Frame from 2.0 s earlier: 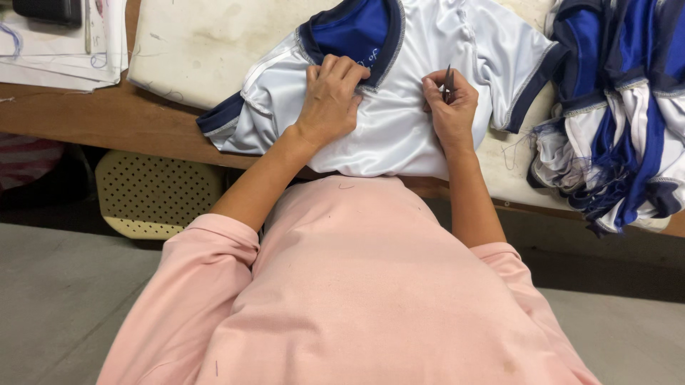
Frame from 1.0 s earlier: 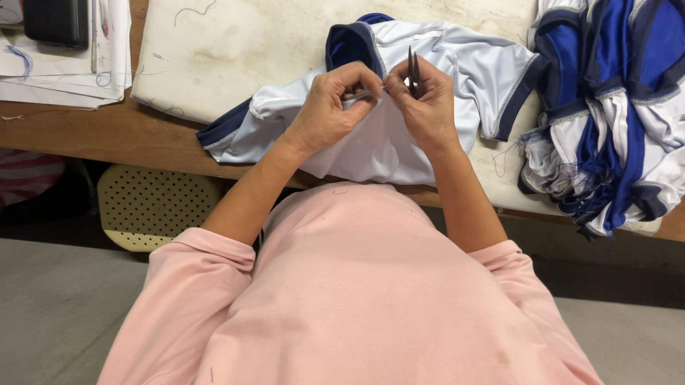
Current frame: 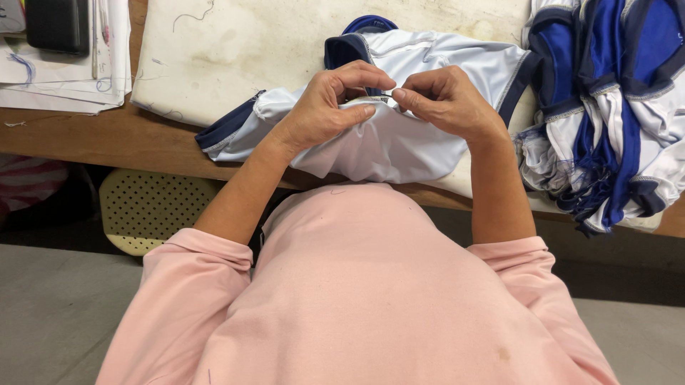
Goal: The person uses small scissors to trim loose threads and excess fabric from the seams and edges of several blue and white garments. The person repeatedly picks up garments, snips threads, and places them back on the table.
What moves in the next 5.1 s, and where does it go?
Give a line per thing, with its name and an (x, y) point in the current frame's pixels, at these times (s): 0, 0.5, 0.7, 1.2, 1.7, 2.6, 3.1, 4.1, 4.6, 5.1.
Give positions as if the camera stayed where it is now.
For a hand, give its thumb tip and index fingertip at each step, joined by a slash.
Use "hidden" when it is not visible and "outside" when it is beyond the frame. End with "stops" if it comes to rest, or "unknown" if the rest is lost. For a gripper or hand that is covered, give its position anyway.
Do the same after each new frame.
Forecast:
white jersey with navy trim: (385, 123) (373, 122) (378, 113) (344, 94) (359, 84) (366, 94) (356, 105) (358, 98) (357, 106) (367, 99)
small black thread snips: (390, 95) (437, 73) (399, 36) (449, 117) (423, 119) (458, 87) (403, 124) (406, 96) (396, 79) (391, 101)
left hand: (373, 110)/(391, 88) (280, 108)/(267, 84) (302, 92)/(295, 76) (271, 118)/(273, 106) (338, 121)/(337, 115) (346, 114)/(357, 109) (366, 115)/(382, 87) (375, 115)/(378, 83) (372, 110)/(372, 109) (367, 106)/(378, 82)
right hand: (396, 92)/(404, 112) (413, 79)/(425, 73) (399, 37)/(398, 27) (446, 123)/(443, 115) (398, 127)/(401, 113) (437, 96)/(439, 98) (382, 103)/(384, 104) (391, 99)/(392, 98) (396, 86)/(397, 83) (394, 97)/(396, 116)

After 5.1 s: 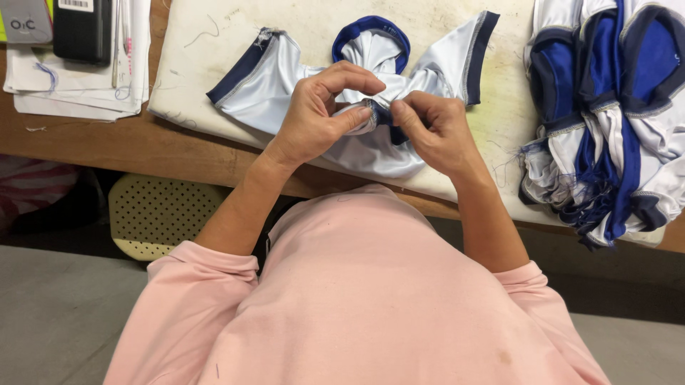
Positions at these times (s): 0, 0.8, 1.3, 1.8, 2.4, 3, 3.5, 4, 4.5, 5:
white jersey with navy trim: (369, 107) (374, 93) (379, 98) (385, 81) (387, 93) (389, 95) (373, 94) (369, 89) (378, 90) (383, 90)
small black thread snips: (392, 108) (407, 128) (446, 81) (393, 129) (418, 118) (451, 116) (410, 109) (403, 102) (409, 119) (406, 113)
left hand: (370, 113)/(380, 90) (366, 103)/(378, 67) (370, 109)/(380, 71) (367, 99)/(374, 61) (371, 106)/(378, 69) (373, 107)/(382, 68) (340, 110)/(352, 68) (376, 121)/(376, 102) (375, 119)/(379, 107) (380, 119)/(384, 106)
right hand: (395, 105)/(397, 123) (376, 111)/(387, 103) (415, 90)/(418, 95) (376, 112)/(381, 101) (406, 111)/(413, 111) (429, 99)/(422, 106) (384, 106)/(387, 97) (388, 104)/(394, 107) (397, 118)/(406, 119) (397, 114)/(401, 119)

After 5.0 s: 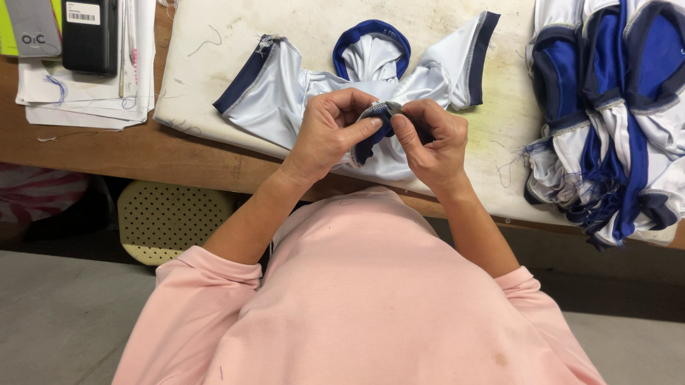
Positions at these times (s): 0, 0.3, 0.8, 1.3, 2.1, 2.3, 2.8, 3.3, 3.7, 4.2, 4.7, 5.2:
white jersey with navy trim: (380, 93) (383, 98) (372, 117) (390, 115) (453, 85) (463, 87) (425, 89) (418, 87) (427, 86) (446, 82) (434, 88) (435, 86)
small black thread snips: (405, 115) (449, 95) (431, 109) (418, 119) (416, 89) (424, 92) (378, 123) (382, 128) (392, 111) (419, 110) (390, 116) (391, 119)
left hand: (378, 121)/(382, 109) (364, 110)/(367, 96) (353, 175)/(366, 133) (304, 66)/(300, 56) (378, 124)/(368, 114) (367, 137)/(381, 132) (355, 144)/(375, 112) (356, 149)/(378, 112) (348, 140)/(352, 80) (357, 121)/(360, 116) (364, 121)/(369, 120) (371, 125)/(376, 124)
right hand: (396, 117)/(400, 121) (440, 89)/(435, 93) (515, 81)/(520, 88) (413, 119)/(414, 108) (386, 102)/(388, 100) (388, 96)/(393, 96) (391, 121)/(398, 142) (382, 126)/(394, 138) (372, 128)/(376, 128) (390, 104)/(397, 92) (384, 119)/(397, 112) (387, 124)/(403, 115)

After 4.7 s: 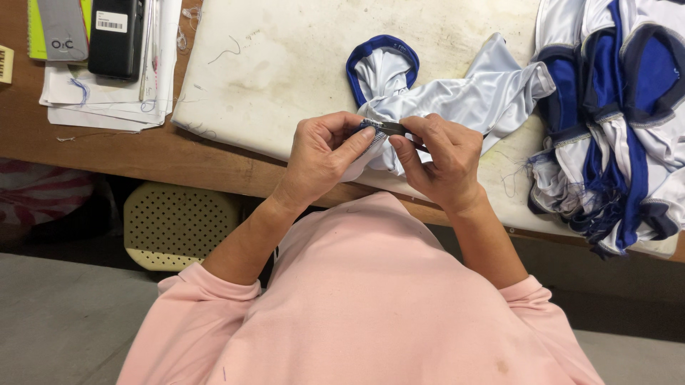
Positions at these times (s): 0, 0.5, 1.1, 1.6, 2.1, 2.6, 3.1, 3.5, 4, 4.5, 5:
white jersey with navy trim: (439, 104) (440, 102) (446, 96) (446, 99) (410, 116) (434, 103) (436, 104) (416, 106) (435, 107) stops
small black thread snips: (396, 129) (397, 132) (424, 135) (422, 125) (437, 105) (395, 141) (417, 142) (437, 113) (414, 148) (417, 145) (397, 137)
left hand: (371, 133)/(376, 132) (378, 137)/(383, 136) (387, 142)/(388, 131) (386, 141)/(371, 115) (381, 149)/(395, 131) (384, 161)/(401, 134) (386, 164)/(390, 108) (383, 146)/(385, 140) (382, 141)/(379, 133) (385, 143)/(387, 137) (380, 137)/(380, 135)
right hand: (391, 132)/(403, 125) (394, 137)/(409, 128) (399, 134)/(410, 127) (396, 127)/(398, 128) (429, 111)/(419, 113) (406, 138)/(405, 158) (394, 154)/(397, 147) (424, 120)/(420, 121) (401, 145)/(408, 145) (396, 133)/(403, 130) (396, 137)/(401, 139)

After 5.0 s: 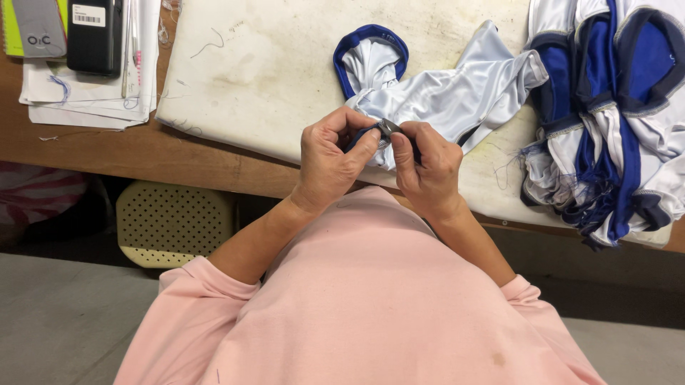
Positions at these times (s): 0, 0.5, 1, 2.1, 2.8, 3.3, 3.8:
white jersey with navy trim: (433, 98) (432, 97) (431, 96) (406, 110) (436, 95) (435, 98) (451, 100)
small black thread snips: (394, 130) (393, 130) (390, 130) (447, 88) (409, 124) (393, 131) (411, 117)
left hand: (377, 131)/(376, 129) (377, 129)/(377, 128) (372, 130)/(370, 122) (367, 132)/(365, 118) (363, 124)/(361, 116) (366, 124)/(364, 118) (359, 138)/(368, 94)
right hand: (393, 131)/(398, 133) (394, 128)/(396, 134) (390, 129)/(390, 134) (410, 100)/(412, 101) (396, 123)/(404, 124) (382, 132)/(393, 135) (389, 124)/(390, 108)

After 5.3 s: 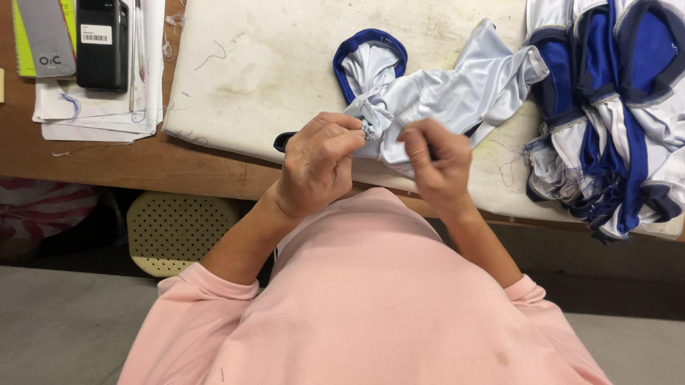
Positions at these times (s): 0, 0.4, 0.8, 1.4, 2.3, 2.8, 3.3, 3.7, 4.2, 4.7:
white jersey with navy trim: (433, 98) (394, 99) (392, 104) (419, 109) (437, 99) (434, 54) (415, 34) (394, 66) (389, 68) (361, 87)
small black thread snips: (430, 148) (498, 108) (451, 148) (504, 124) (571, 119) (665, 15) (660, 48) (491, 111) (455, 130) (529, 125)
left hand: (351, 135)/(356, 134) (262, 68)/(232, 24) (286, 113)/(277, 112) (296, 66)/(307, 62) (394, 35)/(398, 23) unknown
right hand: (408, 131)/(404, 138) (483, 105)/(497, 100) (437, 148)/(448, 141) (499, 113)/(491, 124) (557, 112)/(562, 106) (639, 15)/(634, 30) (606, 63)/(611, 67) (472, 108)/(484, 100) (448, 128)/(449, 127) (517, 120)/(519, 122)

